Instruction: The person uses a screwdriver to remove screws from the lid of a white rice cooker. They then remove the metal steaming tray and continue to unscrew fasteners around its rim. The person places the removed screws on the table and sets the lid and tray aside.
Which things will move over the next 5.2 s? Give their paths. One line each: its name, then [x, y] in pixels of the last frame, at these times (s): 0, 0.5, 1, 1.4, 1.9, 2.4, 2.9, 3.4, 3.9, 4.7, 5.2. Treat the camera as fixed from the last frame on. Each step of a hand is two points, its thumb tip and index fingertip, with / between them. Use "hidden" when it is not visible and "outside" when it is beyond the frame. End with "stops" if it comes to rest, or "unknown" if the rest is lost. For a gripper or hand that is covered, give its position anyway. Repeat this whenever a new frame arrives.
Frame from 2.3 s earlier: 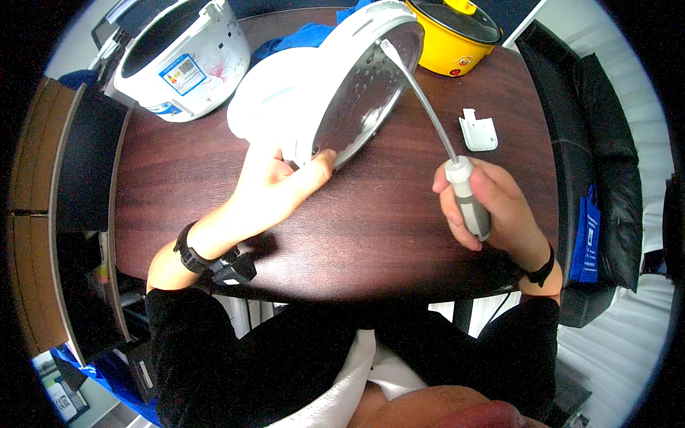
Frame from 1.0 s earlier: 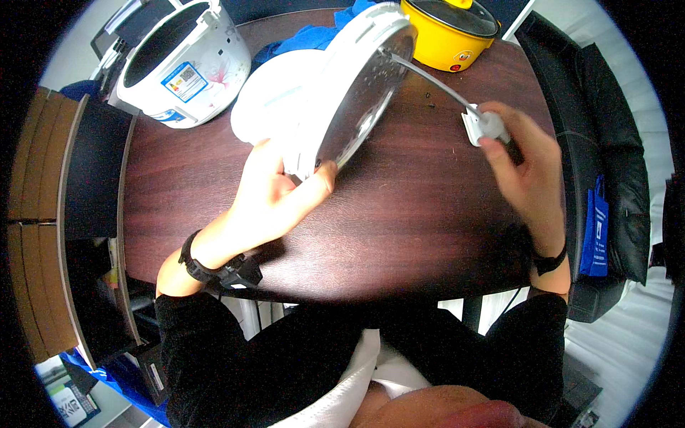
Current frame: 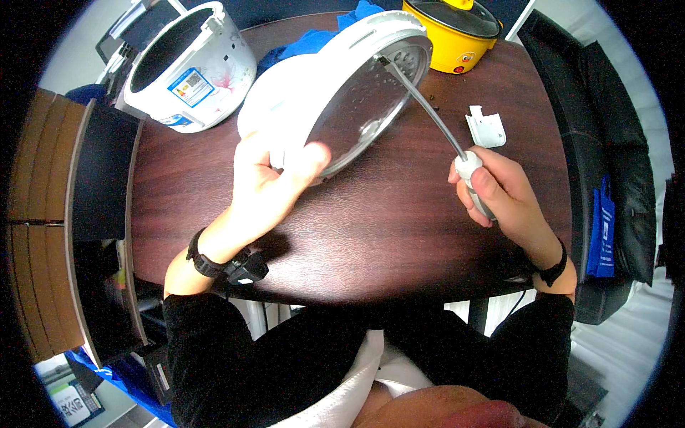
long screwdriver with grey and white handle: [451, 139] [443, 140] [443, 120] [443, 124] [437, 150] [457, 109] [440, 133] [432, 145] [428, 151] [444, 137] [428, 146]
left hand: [320, 161]/[320, 151] [327, 134]/[321, 74] [336, 111]/[322, 83] [331, 106]/[320, 68] [335, 110]/[318, 72] [338, 105]/[329, 63] [335, 95]/[312, 67] [333, 90]/[311, 68] [343, 94]/[320, 67] [338, 91]/[312, 67] [336, 89]/[310, 66]
right hand: [472, 167]/[455, 183] [461, 167]/[453, 182] [459, 150]/[464, 133] [459, 158]/[457, 152] [452, 175]/[448, 199] [475, 141]/[485, 121] [456, 168]/[447, 174] [453, 171]/[439, 188] [440, 182]/[432, 197] [462, 168]/[448, 182] [443, 175]/[431, 195]

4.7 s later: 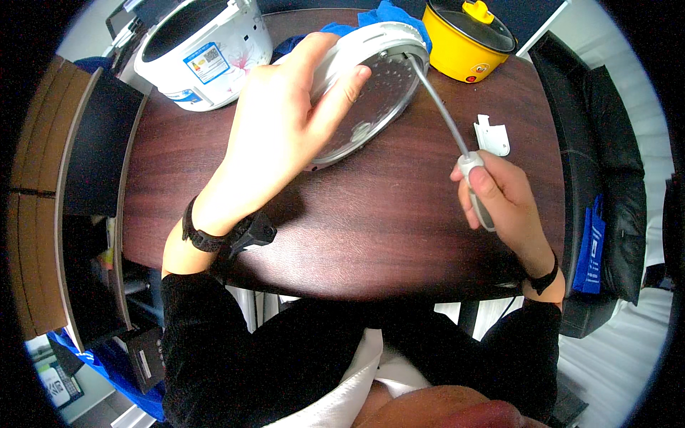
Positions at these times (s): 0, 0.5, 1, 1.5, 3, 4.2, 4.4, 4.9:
long screwdriver with grey and white handle: [457, 136] [442, 142] [445, 139] [487, 110] [446, 122] [433, 131] [430, 132] [436, 133]
left hand: [365, 78]/[340, 53] [363, 76]/[338, 51] [366, 79]/[343, 52] [355, 76]/[333, 50] stops
right hand: [473, 166]/[457, 180] [455, 171]/[441, 190] [452, 175]/[451, 184] [490, 156]/[496, 138] [456, 157]/[464, 144] [444, 163]/[430, 173] [442, 165]/[429, 174] [446, 168]/[434, 174]

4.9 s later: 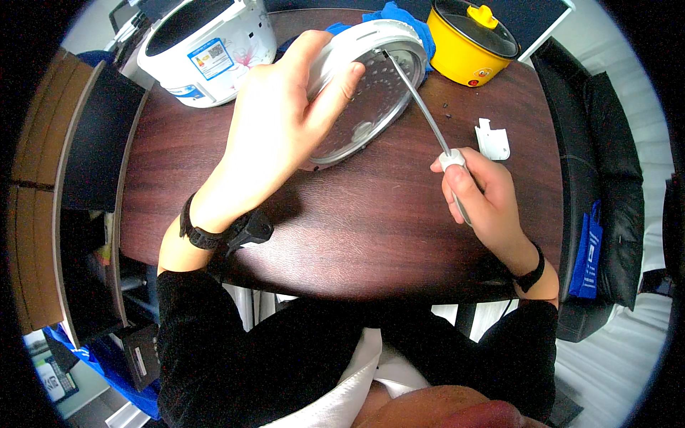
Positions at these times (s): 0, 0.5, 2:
white rice cooker lid with metal inner plate: [365, 92] [365, 90] [352, 114]
long screwdriver with grey and white handle: [438, 134] [434, 135] [459, 119]
left hand: [358, 74]/[334, 52] [359, 74]/[333, 52] [356, 85]/[334, 67]
right hand: [447, 168]/[435, 174] [443, 170]/[438, 179] [480, 149]/[491, 124]

